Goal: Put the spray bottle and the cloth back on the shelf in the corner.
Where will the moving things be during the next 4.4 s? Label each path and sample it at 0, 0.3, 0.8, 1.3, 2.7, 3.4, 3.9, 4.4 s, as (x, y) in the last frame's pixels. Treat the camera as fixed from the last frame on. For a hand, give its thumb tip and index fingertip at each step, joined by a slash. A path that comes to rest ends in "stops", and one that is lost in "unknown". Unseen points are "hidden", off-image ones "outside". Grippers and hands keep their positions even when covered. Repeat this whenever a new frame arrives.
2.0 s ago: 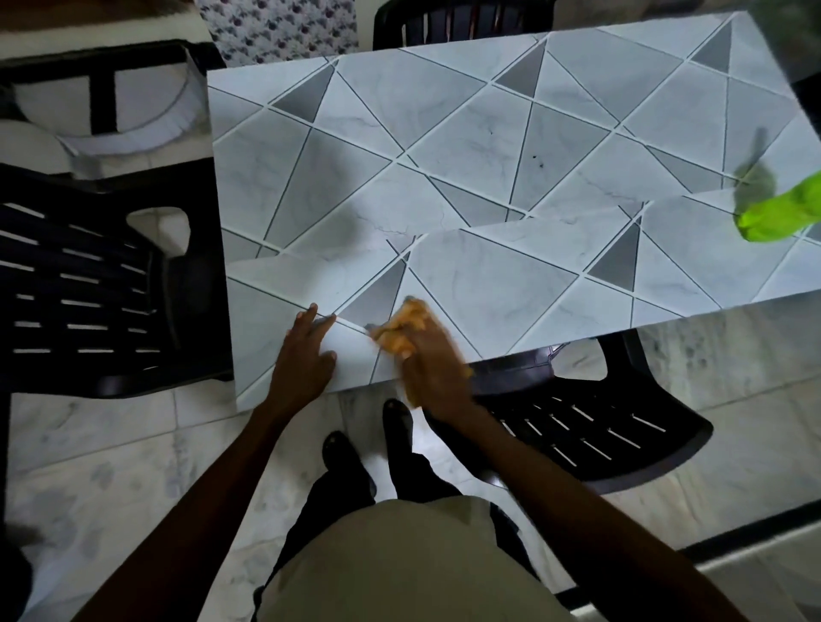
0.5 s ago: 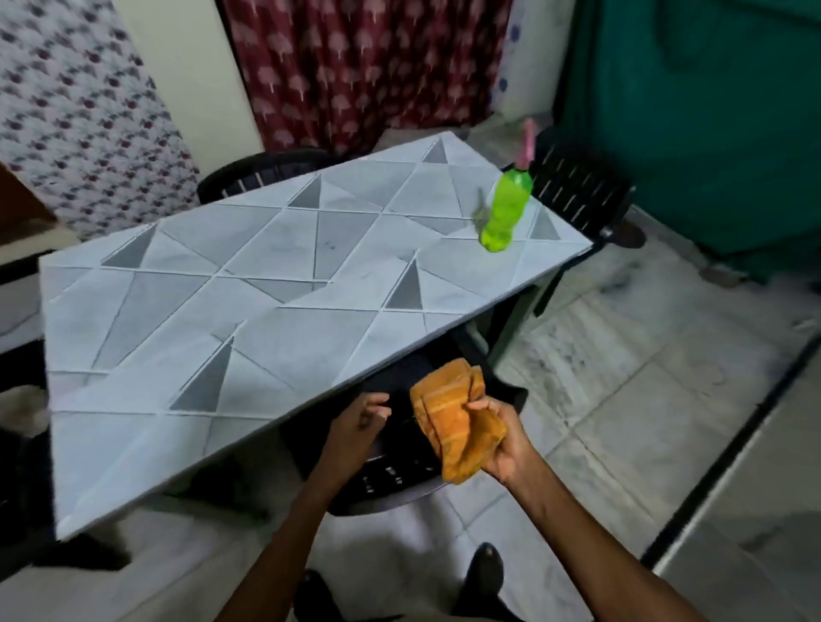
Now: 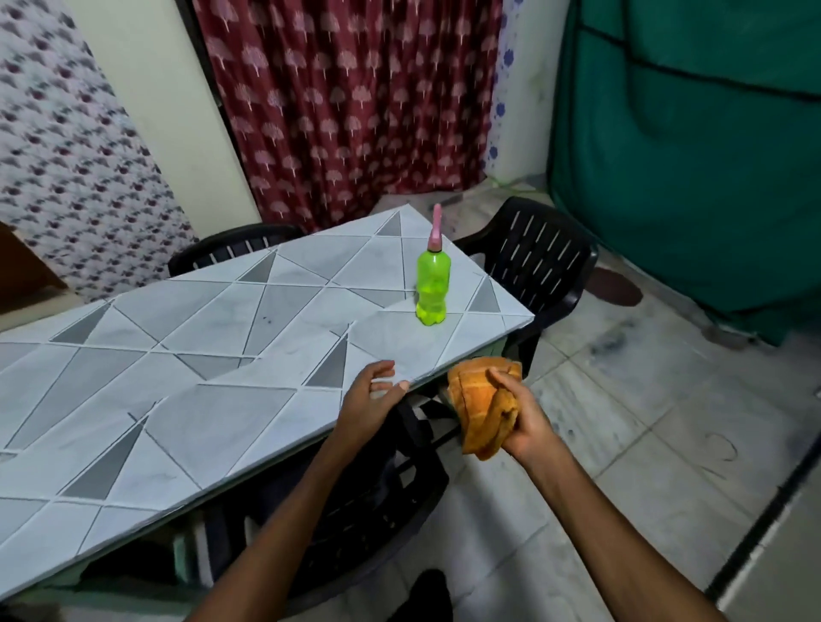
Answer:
orange cloth: (484, 404) (494, 308) (496, 272) (487, 279) outside hidden hidden hidden
green spray bottle with pink nozzle: (432, 278) (432, 278) (432, 287) (445, 299) outside hidden hidden hidden
left hand: (408, 386)/(396, 368) (439, 283)/(406, 257) (455, 241)/(437, 214) (440, 237)/(429, 216) unknown
right hand: (491, 377)/(472, 383) (498, 298)/(496, 296) (497, 258)/(495, 256) (487, 267)/(480, 269) outside unknown

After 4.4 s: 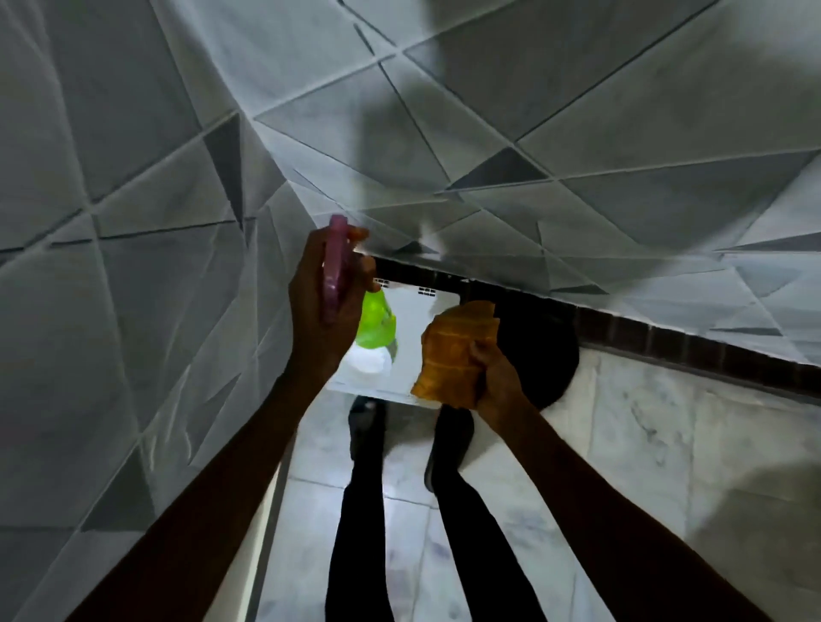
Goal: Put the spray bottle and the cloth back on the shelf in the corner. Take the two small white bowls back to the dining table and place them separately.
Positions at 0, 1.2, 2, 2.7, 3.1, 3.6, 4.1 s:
orange cloth: (454, 355) (422, 318) (427, 317) (427, 317) (427, 317) hidden hidden
green spray bottle with pink nozzle: (368, 312) (362, 286) (366, 292) (366, 292) (366, 292) hidden hidden
small white bowl: (369, 358) (369, 358) (372, 362) outside hidden hidden hidden
left hand: (363, 253)/(359, 239) (380, 283)/(352, 249) (349, 354)/(349, 344) outside unknown
right hand: (468, 343)/(463, 340) (439, 326)/(445, 327) (398, 360)/(406, 351) outside unknown

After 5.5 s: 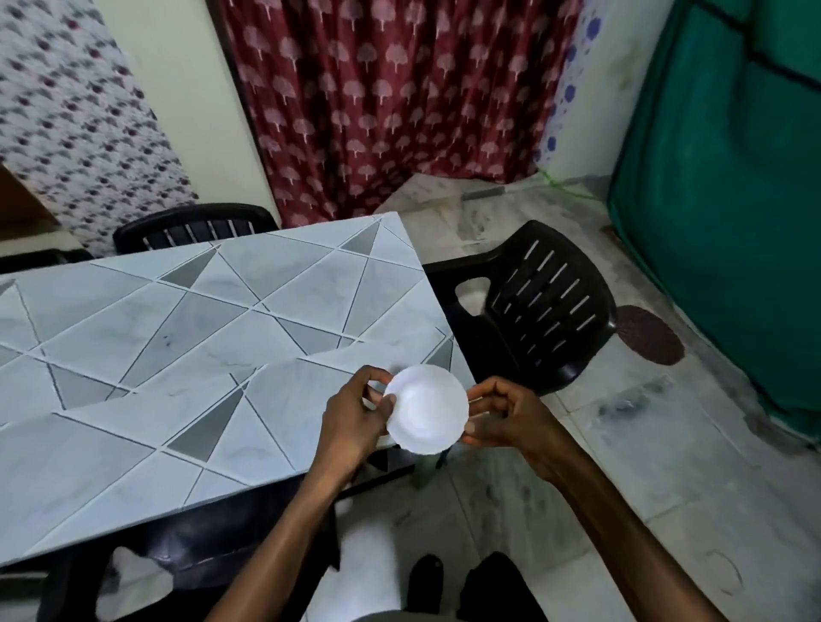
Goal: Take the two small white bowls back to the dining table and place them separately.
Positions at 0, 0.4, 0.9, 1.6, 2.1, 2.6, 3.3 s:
small white bowl: (426, 409) (410, 342) (294, 336) (143, 336) (127, 332) (123, 316) (214, 324)
left hand: (391, 397)/(394, 381) (379, 345)/(377, 335) (267, 358)/(258, 352) (116, 351)/(116, 348) (98, 345)/(116, 352) (77, 341)/(111, 349) (121, 352)/(108, 350)
right hand: (462, 436)/(467, 404) (446, 347)/(438, 328) (321, 310)/(311, 309) (167, 329)/(172, 319) (150, 323)/(158, 316) (149, 310)/(154, 303) (236, 319)/(236, 311)

